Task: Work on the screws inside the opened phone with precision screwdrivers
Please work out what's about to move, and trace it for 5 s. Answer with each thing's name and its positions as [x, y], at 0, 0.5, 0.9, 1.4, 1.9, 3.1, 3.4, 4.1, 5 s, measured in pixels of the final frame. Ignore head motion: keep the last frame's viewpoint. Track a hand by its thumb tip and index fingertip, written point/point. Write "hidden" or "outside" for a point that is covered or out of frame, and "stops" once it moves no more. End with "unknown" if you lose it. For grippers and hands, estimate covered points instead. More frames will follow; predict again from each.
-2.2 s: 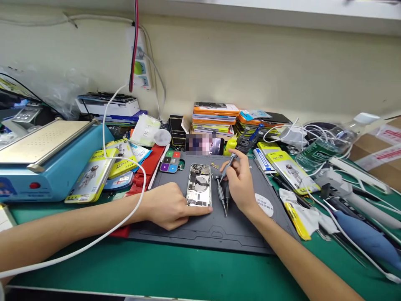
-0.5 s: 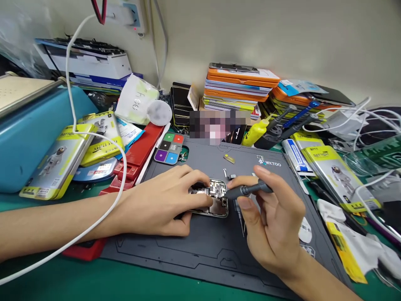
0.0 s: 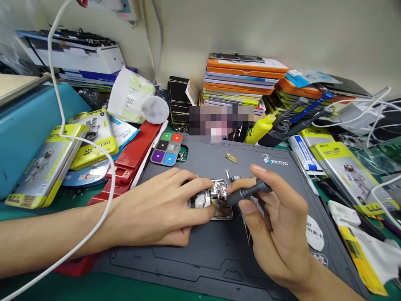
gray precision screwdriver: [246, 193] [245, 192] [232, 200] [234, 200] [255, 210] [241, 197] [238, 194] [233, 197] [253, 190]
left hand: [188, 212]/[208, 209] [200, 216]/[212, 211] [202, 216]/[221, 213] [202, 216]/[222, 211] [206, 212]/[208, 204] [197, 211]/[191, 218] [196, 210]/[189, 219] [197, 213]/[191, 220] [200, 217]/[193, 221]
right hand: [241, 206]/[256, 168] [241, 207]/[257, 168] [233, 207]/[235, 180] [246, 212]/[236, 181] [237, 214]/[262, 179] [233, 203]/[244, 172] [233, 204]/[244, 172] [236, 211]/[234, 175] [242, 200]/[259, 160]

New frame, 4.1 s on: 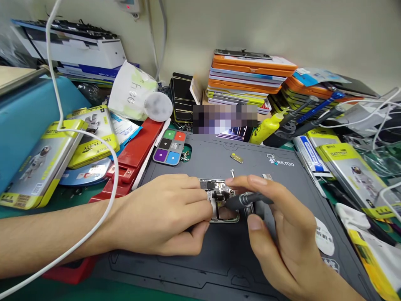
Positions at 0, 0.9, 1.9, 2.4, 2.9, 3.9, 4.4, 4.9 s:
gray precision screwdriver: [244, 201] [266, 193] [248, 201] [242, 204] [243, 203] [259, 192] stops
left hand: [203, 217]/[197, 223] [207, 220]/[198, 224] [211, 227]/[204, 230] [203, 220]/[195, 228] [202, 214]/[192, 224] [214, 212]/[218, 212] [214, 207]/[219, 209] [214, 207]/[218, 208]
right hand: [245, 215]/[248, 177] [252, 203]/[276, 161] [261, 209]/[264, 172] [246, 210]/[242, 179] [241, 208]/[243, 177] [260, 190]/[278, 154] [262, 191]/[279, 153] [260, 192]/[277, 156]

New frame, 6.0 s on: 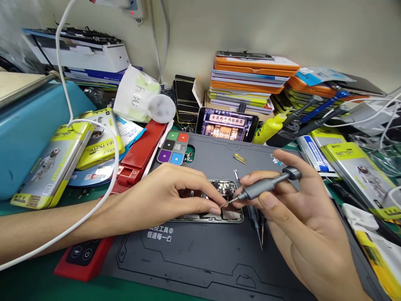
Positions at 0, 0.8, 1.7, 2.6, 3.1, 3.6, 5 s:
right hand: [264, 189]/[275, 153] [263, 187]/[280, 155] [264, 188]/[282, 160] [266, 187]/[284, 157] [263, 188]/[283, 159] [263, 186]/[282, 158] [265, 185]/[277, 155]

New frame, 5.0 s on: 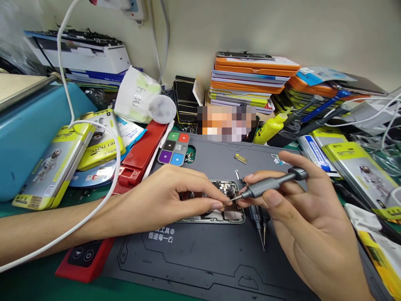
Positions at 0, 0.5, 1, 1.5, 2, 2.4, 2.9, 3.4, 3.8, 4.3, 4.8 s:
gray precision screwdriver: [266, 186] [266, 189] [265, 190] [265, 191] [262, 194] [262, 195] [266, 192] [267, 190] [266, 189] [260, 192] [262, 192]
left hand: [219, 205]/[230, 206] [219, 209]/[229, 209] [219, 213]/[228, 212] [220, 217]/[230, 216] [223, 221]/[232, 219] [221, 221]/[231, 220] [221, 221]/[234, 216] [223, 219]/[238, 215] [222, 218]/[235, 211] stops

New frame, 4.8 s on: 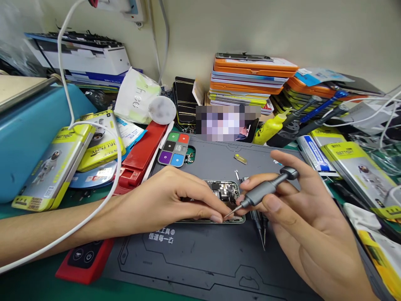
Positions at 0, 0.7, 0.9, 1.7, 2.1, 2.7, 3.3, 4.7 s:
opened smartphone: [209, 201] [209, 201] [209, 201] [210, 202] [211, 204] [208, 194] [209, 208] [220, 205]
gray precision screwdriver: [262, 191] [256, 200] [253, 199] [246, 204] [251, 207] [266, 215] [275, 213] [305, 197]
left hand: [222, 217]/[234, 213] [219, 187]/[219, 203] [218, 187]/[218, 203] [220, 238]/[223, 195] [203, 221]/[228, 194] [207, 207]/[213, 172] [215, 243]/[224, 193] [210, 245]/[213, 207]
right hand: [267, 188]/[273, 152] [246, 213]/[265, 179] [244, 212]/[262, 176] [261, 215]/[259, 179] [254, 217]/[255, 185] [257, 222]/[306, 201] [262, 220]/[311, 198] [279, 208]/[372, 160]

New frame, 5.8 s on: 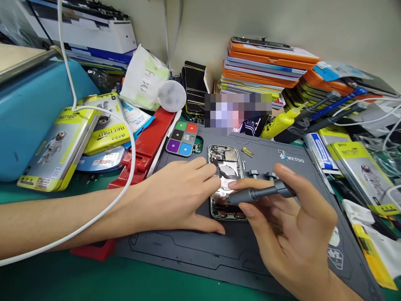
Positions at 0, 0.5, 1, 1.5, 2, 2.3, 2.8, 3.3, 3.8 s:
gray precision screwdriver: [254, 194] [251, 196] [246, 195] [241, 195] [258, 186] [259, 184] [262, 187] [255, 190] [251, 192]
left hand: [223, 231]/[209, 190] [223, 227]/[211, 190] [224, 217]/[205, 198] [217, 203]/[208, 195] [215, 197]/[214, 199] [213, 196]/[215, 198] [216, 185]/[213, 191] [212, 185]/[204, 191] [219, 192]/[214, 195]
right hand: [243, 205]/[269, 166] [242, 208]/[267, 169] [229, 210]/[221, 189] [243, 208]/[257, 168] [250, 196]/[279, 155] [252, 194]/[279, 151] [252, 196]/[287, 151] [245, 203]/[275, 158] [238, 206]/[261, 168]

